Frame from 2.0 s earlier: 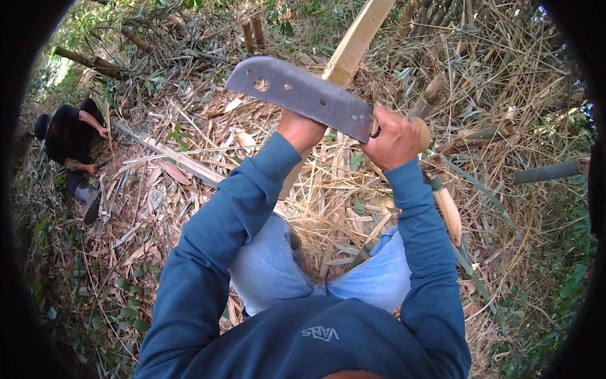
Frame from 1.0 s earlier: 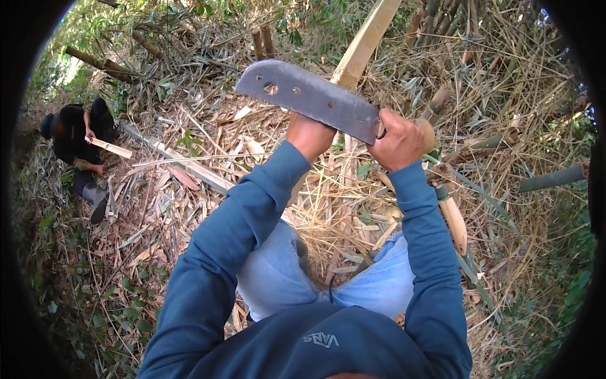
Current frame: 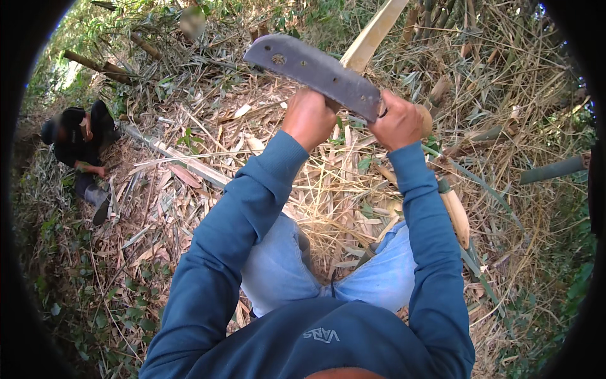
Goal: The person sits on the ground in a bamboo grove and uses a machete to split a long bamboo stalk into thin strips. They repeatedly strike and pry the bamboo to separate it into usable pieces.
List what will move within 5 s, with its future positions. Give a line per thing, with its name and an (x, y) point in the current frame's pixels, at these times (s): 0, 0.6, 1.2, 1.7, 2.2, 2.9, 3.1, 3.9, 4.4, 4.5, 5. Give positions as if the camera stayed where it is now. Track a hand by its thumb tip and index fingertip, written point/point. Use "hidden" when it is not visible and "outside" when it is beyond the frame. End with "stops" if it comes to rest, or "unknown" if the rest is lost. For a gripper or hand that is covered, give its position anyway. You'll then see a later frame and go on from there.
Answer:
machete with perforated blade and wooden handle: (337, 81) (361, 87) (360, 86) (362, 86) (353, 89) (348, 90) (348, 99) (356, 105) stops
long split bamboo strip: (351, 66) (340, 105) (341, 103) (343, 103) (344, 94) (347, 101) (355, 96) (364, 96) stops
left hand: (333, 98)/(334, 94) (331, 124)/(337, 86) (338, 101)/(340, 89) (337, 105)/(331, 108) (332, 109)/(327, 107) (333, 137)/(330, 101) (340, 137)/(336, 100) (346, 143)/(343, 107) (341, 139)/(342, 100) stops
right hand: (359, 103)/(381, 106) (375, 111)/(388, 105) (375, 111)/(387, 108) (376, 110)/(387, 107) (371, 111)/(386, 111) (372, 114)/(388, 120) (373, 115)/(389, 119) (385, 119)/(399, 123) (379, 125)/(396, 129) (381, 120)/(399, 126) (386, 117)/(400, 119)

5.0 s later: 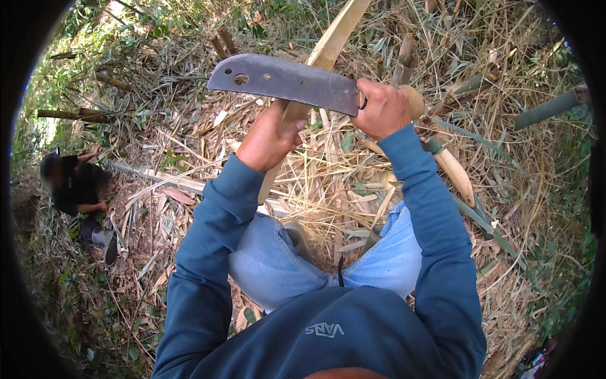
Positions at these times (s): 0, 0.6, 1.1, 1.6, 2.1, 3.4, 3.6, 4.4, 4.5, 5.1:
machete with perforated blade and wooden handle: (313, 86) (322, 77) (366, 57) (320, 107) (364, 55) (408, 94) (405, 104) (432, 105) (418, 109) (443, 105)
long split bamboo strip: (315, 70) (329, 62) (321, 52) (322, 60) (336, 62) (345, 54) (350, 53) (351, 42) (352, 42) (343, 38)
left hand: (303, 125)/(299, 83) (311, 129)/(301, 87) (305, 116)/(300, 87) (303, 122)/(307, 112) (317, 125)/(313, 94) (320, 115)/(315, 83) (321, 116)/(316, 83) (328, 103)/(321, 72) (327, 104)/(321, 73) (328, 101)/(316, 69)
right hand: (348, 91)/(365, 89) (349, 91)/(371, 92) (371, 85)/(380, 89) (352, 115)/(371, 111) (384, 87)/(399, 91) (429, 118)/(444, 116) (434, 120)/(444, 115) (434, 126)/(412, 156) (430, 126)/(412, 157) (440, 127)/(422, 156)

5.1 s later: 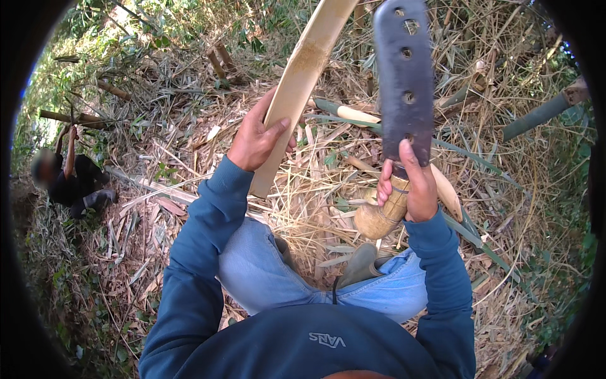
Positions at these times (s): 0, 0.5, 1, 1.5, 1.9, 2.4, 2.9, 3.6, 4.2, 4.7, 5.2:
machete with perforated blade and wooden handle: (407, 117) (376, 132) (407, 122) (381, 135) (401, 115) (388, 115) (372, 106) (402, 86) (403, 93) (403, 90) (377, 95)
long split bamboo strip: (309, 57) (308, 63) (316, 56) (307, 56) (305, 69) (290, 48) (205, 70) (229, 112) (252, 108) (296, 139) (259, 101)
left hand: (292, 120)/(285, 88) (294, 123)/(289, 89) (295, 124)/(287, 88) (294, 123)/(286, 89) (293, 114)/(294, 94) (280, 98)/(285, 87) (243, 90)/(231, 83) (265, 99)/(271, 96) (315, 147)/(315, 139) (292, 155)/(293, 134) (262, 112)/(266, 107)
right hand: (404, 141)/(387, 172) (393, 150)/(381, 181) (398, 148)/(386, 179) (392, 152)/(383, 182) (398, 148)/(392, 169) (380, 132)/(381, 153) (351, 113)/(346, 122) (388, 67)/(368, 68) (400, 67)/(384, 69) (397, 68)/(388, 75) (384, 129)/(397, 127)

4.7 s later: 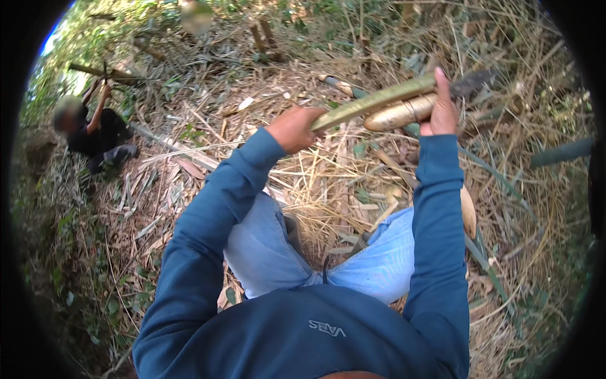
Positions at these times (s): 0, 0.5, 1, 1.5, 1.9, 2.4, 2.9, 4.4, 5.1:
machete with perforated blade and wooden handle: (443, 95) (418, 93) (385, 118) (382, 122) (376, 134) (366, 137) (370, 135) (359, 139) (380, 117)
long split bamboo strip: (331, 118) (302, 75) (300, 81) (300, 86) (301, 93) (303, 90) (310, 89) (296, 102) (300, 93)
left hand: (325, 133)/(329, 113) (304, 85)/(308, 82) (300, 93)/(308, 83) (300, 102)/(307, 80) (297, 99)/(308, 84) (303, 75)/(315, 85) (310, 72)/(309, 86) (300, 75)/(299, 86) (296, 77)/(306, 95)
right hand: (441, 72)/(431, 77) (418, 127)/(431, 128) (417, 149)/(422, 137) (418, 150)/(421, 136) (415, 153)/(419, 144) (407, 155)/(409, 145) (406, 147)/(412, 140) (398, 150)/(402, 143) (409, 143)/(413, 136)

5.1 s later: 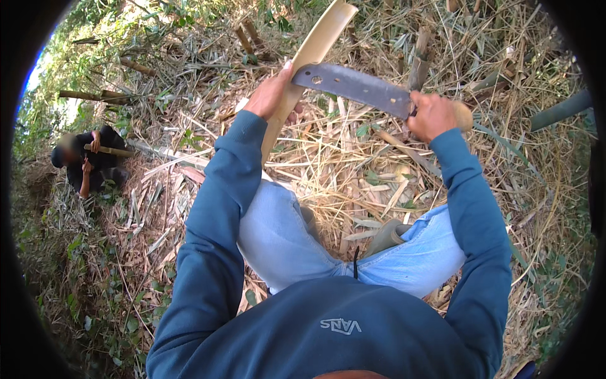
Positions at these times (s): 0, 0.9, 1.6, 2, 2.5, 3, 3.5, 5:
machete with perforated blade and wooden handle: (379, 95) (385, 93) (403, 78) (404, 71) (398, 78) (396, 83) (430, 61) (385, 80)
left hand: (290, 67)/(301, 84) (293, 71)/(303, 90) (296, 71)/(305, 92) (301, 68)/(310, 88) (294, 75)/(303, 89) (287, 76)/(299, 94) (285, 75)/(299, 97) (289, 72)/(296, 93)
right hand: (411, 116)/(414, 109) (418, 108)/(423, 105) (432, 100)/(433, 92) (434, 99)/(434, 91) (429, 100)/(429, 87) (428, 95)/(434, 94) (439, 89)/(443, 89) (418, 101)/(421, 94)

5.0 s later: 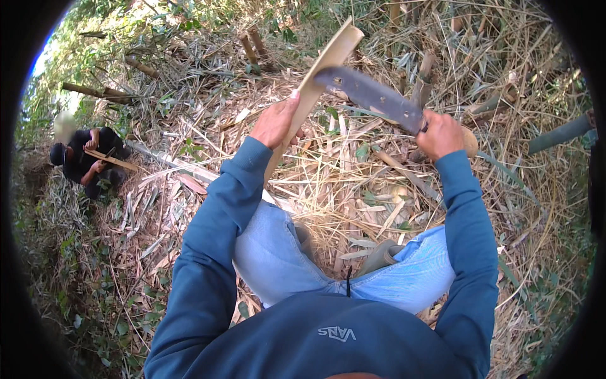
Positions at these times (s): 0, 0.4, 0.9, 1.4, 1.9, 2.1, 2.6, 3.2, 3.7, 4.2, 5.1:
machete with perforated blade and wooden handle: (390, 105) (406, 97) (438, 90) (429, 75) (415, 67) (411, 63) (418, 67) (432, 69) (426, 66) (358, 86) (359, 115)
long split bamboo strip: (304, 99) (309, 100) (295, 109) (339, 106) (347, 107) (346, 107) (355, 109) (345, 123) (345, 107) (316, 116) (252, 166)
left hand: (296, 93)/(301, 113) (299, 95)/(305, 116) (288, 88)/(304, 103) (325, 87)/(344, 103) (340, 86)/(354, 102) (341, 86)/(350, 105) (354, 130)/(351, 115) (334, 136)/(331, 125) (336, 118)/(331, 99) (307, 118)/(306, 111) (193, 154)/(191, 152)
right hand: (421, 128)/(424, 121) (429, 118)/(434, 119) (434, 116)/(438, 120) (409, 69)/(403, 62) (395, 56)/(389, 62) (391, 55)/(387, 62) (390, 78)/(392, 65) (408, 65)/(406, 72) (394, 63)/(396, 72) (327, 99)/(349, 104) (345, 129)/(350, 135)

